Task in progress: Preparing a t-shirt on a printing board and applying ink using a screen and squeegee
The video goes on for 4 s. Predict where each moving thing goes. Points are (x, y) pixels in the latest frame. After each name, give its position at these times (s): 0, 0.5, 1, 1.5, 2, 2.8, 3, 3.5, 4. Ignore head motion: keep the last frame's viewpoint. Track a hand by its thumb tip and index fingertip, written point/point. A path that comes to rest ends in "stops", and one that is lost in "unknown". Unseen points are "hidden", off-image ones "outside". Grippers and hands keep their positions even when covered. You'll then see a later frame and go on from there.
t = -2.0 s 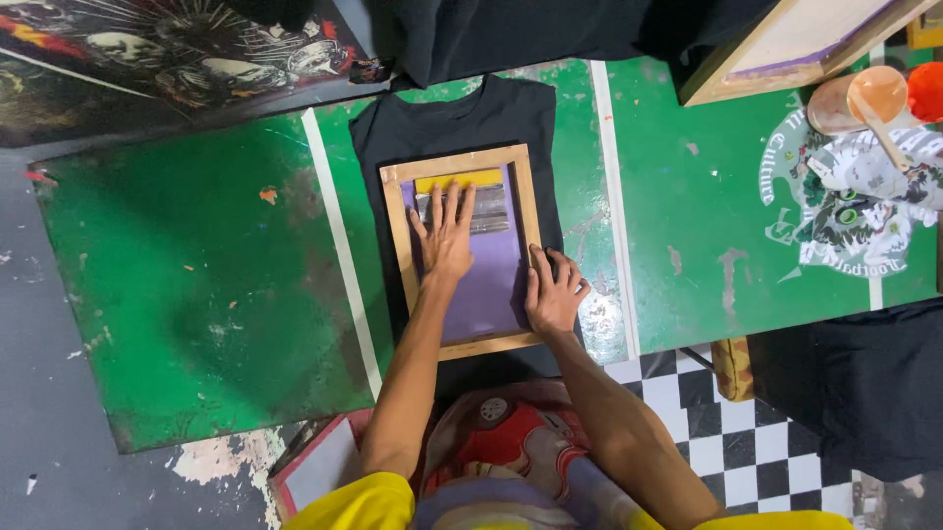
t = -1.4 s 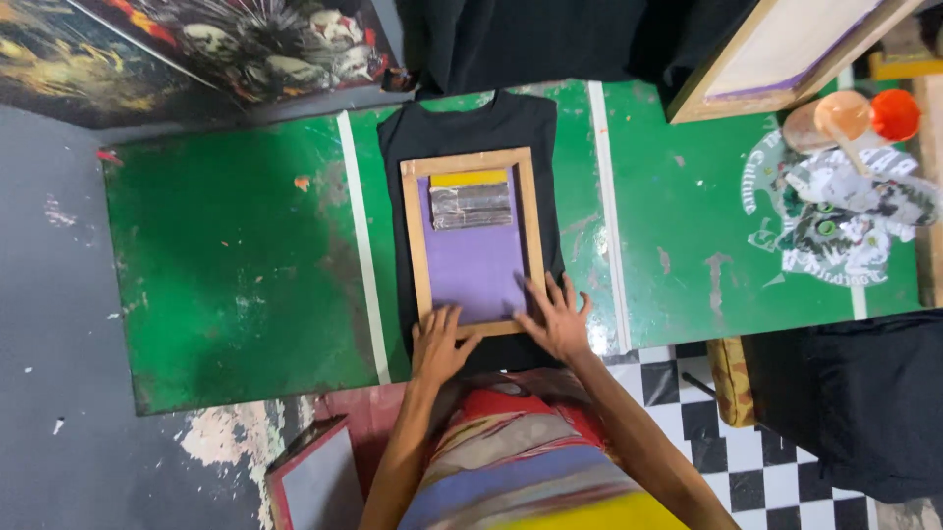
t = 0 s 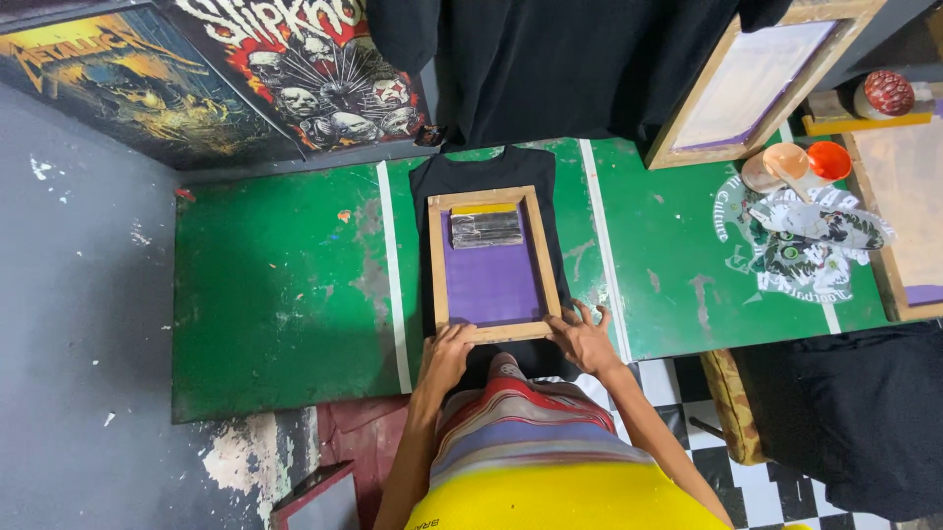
small metal squeegee with yellow blade: (485, 227) (485, 227) (485, 227) (484, 237) (488, 230) (493, 295) (486, 236) (497, 308) (484, 244)
left hand: (478, 342)/(472, 326) (480, 348)/(474, 333) (473, 345)/(477, 336) (480, 261)/(488, 227) (489, 242)/(494, 210) (499, 309)/(505, 273) (488, 248)/(496, 220) (500, 313)/(509, 285) (488, 258)/(495, 228)
right hand: (549, 337)/(548, 323) (547, 341)/(546, 329) (540, 332)/(539, 322) (543, 266)/(548, 258) (547, 276)/(542, 259) (548, 265)/(543, 254) stops

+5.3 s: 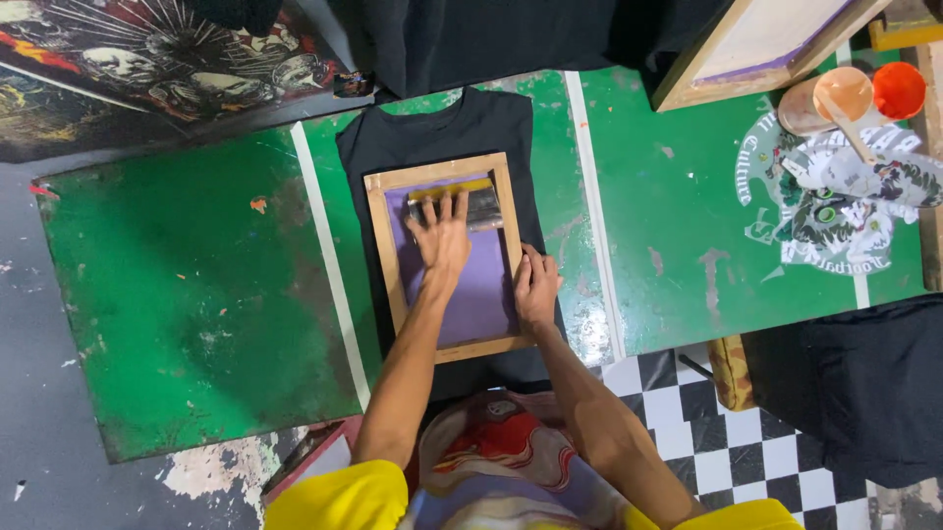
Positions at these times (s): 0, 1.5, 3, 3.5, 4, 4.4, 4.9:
small metal squeegee with yellow blade: (454, 206) (464, 343) (430, 219) stops
left hand: (455, 230)/(464, 193) (466, 359)/(477, 321) (452, 364)/(439, 341) (435, 365)/(430, 342) (437, 359)/(425, 336) (444, 352)/(431, 332) (446, 356)/(445, 335)
right hand: (527, 259)/(521, 245) (524, 263)/(519, 249) (508, 354)/(510, 328) (510, 362)/(516, 336) (508, 360)/(515, 335) (510, 358)/(516, 336) (502, 355)/(515, 319)

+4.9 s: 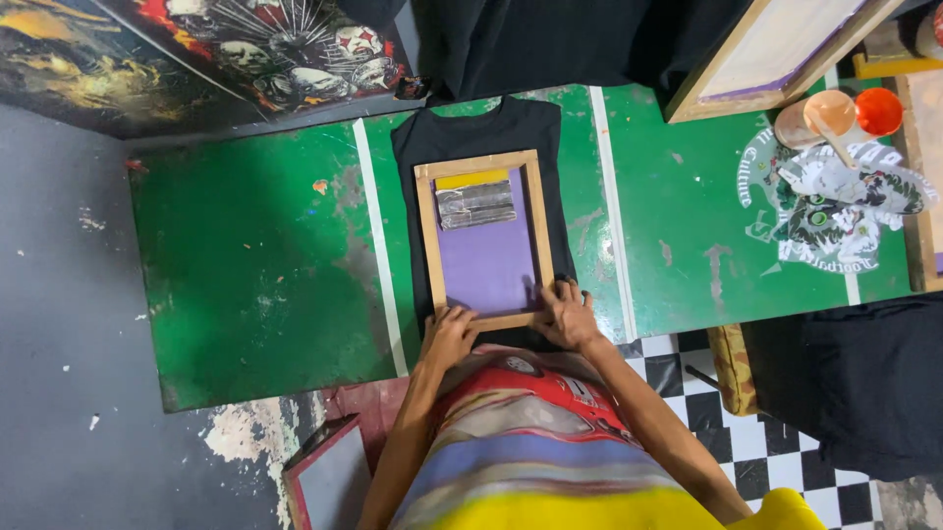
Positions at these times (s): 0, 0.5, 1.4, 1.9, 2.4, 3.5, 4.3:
small wooden screen frame with purple mesh: (483, 241) (484, 249) (642, 240) (691, 234) (689, 234) (681, 232) (681, 232)
plain black t-shirt: (482, 230) (482, 230) (482, 230) (482, 230) (482, 230) (469, 248) (605, 294)
left hand: (477, 333)/(476, 314) (439, 264)/(423, 255) (588, 259)/(570, 254) (640, 246)/(619, 239) (646, 247)/(632, 249) (416, 268)/(394, 261) (520, 243)/(518, 235)
right hand: (530, 330)/(542, 298) (529, 249)/(550, 226) (707, 233)/(710, 217) (750, 226)/(756, 217) (742, 227)/(751, 218) (529, 247)/(548, 240) (724, 314)/(717, 314)

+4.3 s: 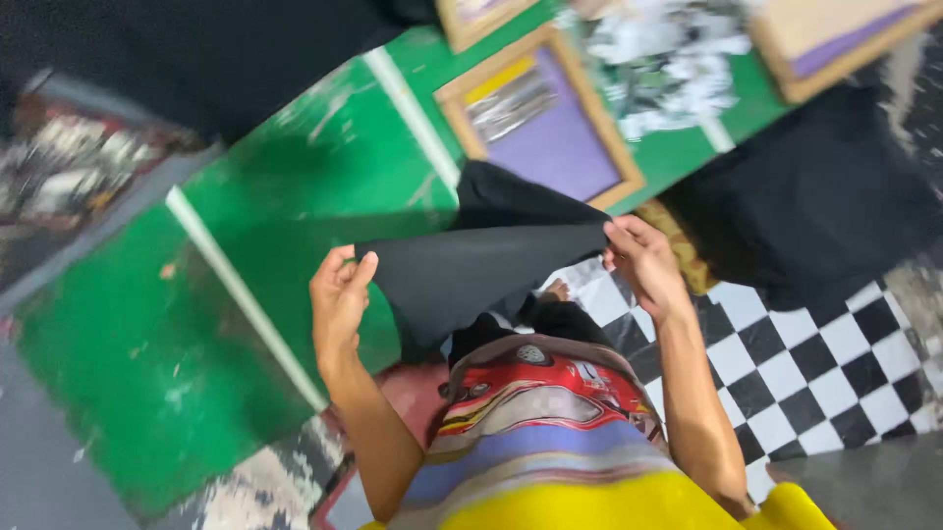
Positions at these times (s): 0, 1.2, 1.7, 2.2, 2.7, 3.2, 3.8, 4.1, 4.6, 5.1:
plain black t-shirt: (479, 265) (770, 237) (772, 236) hidden hidden hidden hidden hidden hidden hidden
pile of black t-shirts: (818, 199) (818, 199) (727, 252) (752, 232) (726, 215) (506, 260) (145, 399) (135, 386) (134, 403) (134, 403)
black t-shirt with white lettering: hidden hidden hidden hidden (753, 225) (515, 276) (157, 392) (161, 375) (181, 364) (147, 392)
left hand: (370, 259)/(366, 250) (737, 232)/(729, 225) (758, 235)/(745, 242) (711, 215)/(733, 231) (680, 227)/(705, 234) (471, 336)/(491, 324) (281, 397)/(290, 385) (234, 400)/(241, 393) (272, 397)/(304, 381) (266, 350)/(294, 338)
right hand: (607, 228)/(602, 230) (816, 228)/(832, 228) (756, 195)/(768, 187) (795, 217)/(817, 192) (782, 319)/(780, 270) (642, 255)/(565, 253) (103, 349)/(124, 353) (186, 336)/(213, 311) (190, 298)/(204, 290) (100, 380)/(112, 375)

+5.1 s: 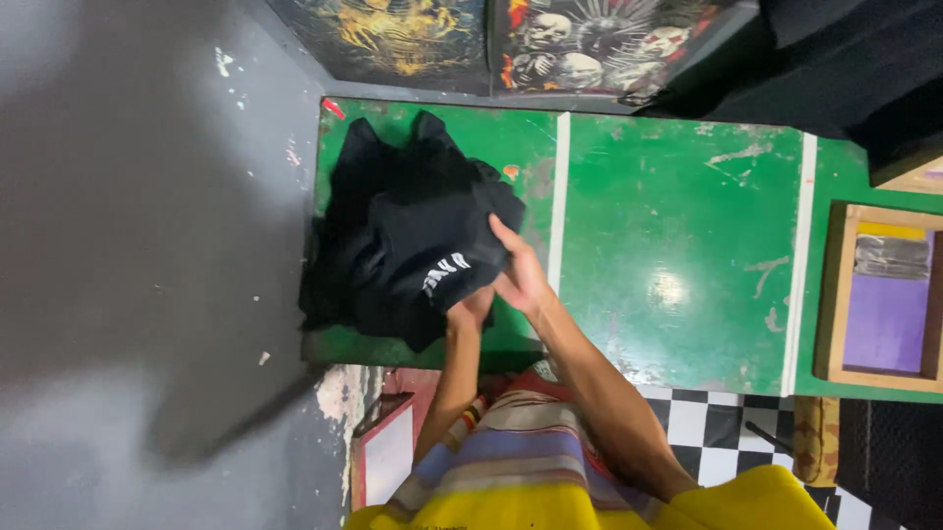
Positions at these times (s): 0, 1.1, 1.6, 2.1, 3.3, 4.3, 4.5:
black t-shirt with white lettering: (442, 243) (656, 280) (664, 300) (759, 323) (780, 329) (800, 339) (791, 343)
left hand: (533, 283)/(547, 289) (668, 315)/(654, 314) (636, 328)/(619, 320) (748, 304)/(760, 297) (763, 297)/(802, 285) (781, 346)/(788, 333) (767, 311)/(772, 325)
right hand: (490, 220)/(475, 218) (748, 293)/(751, 294) (747, 252)/(754, 237) (753, 308)/(756, 305) (797, 324)/(805, 341) (822, 344)/(824, 362) (803, 354)/(805, 366)

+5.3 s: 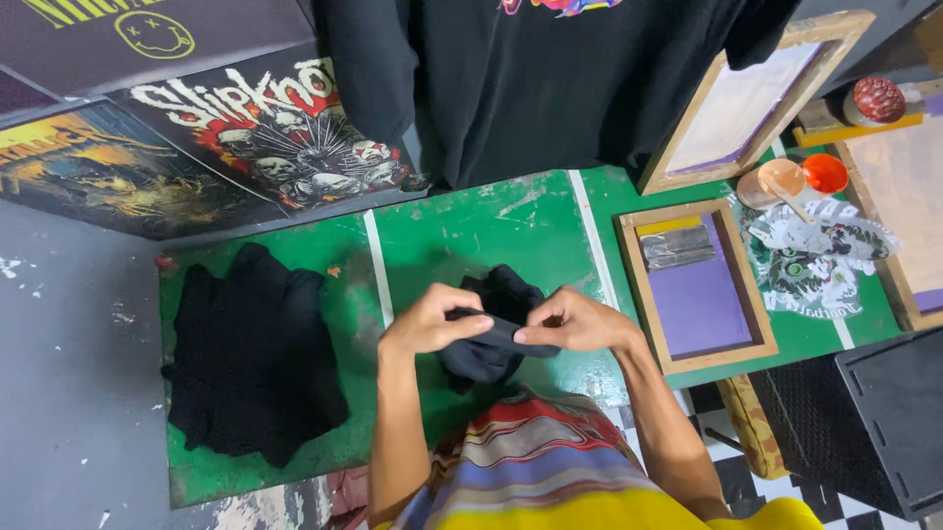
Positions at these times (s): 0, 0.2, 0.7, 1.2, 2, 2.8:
black t-shirt with white lettering: (495, 327) (494, 328) (502, 283) (537, 253) (522, 257) (514, 256)
left hand: (492, 321)/(479, 331) (501, 270)/(477, 291) (495, 253)/(479, 235) (499, 263)/(486, 243) (452, 262)/(456, 249) (462, 270)/(436, 257)
right hand: (519, 338)/(544, 351) (510, 352)/(541, 350) (509, 326)/(510, 227) (538, 298)/(586, 204) (570, 203)/(575, 199) (600, 218)/(559, 210)

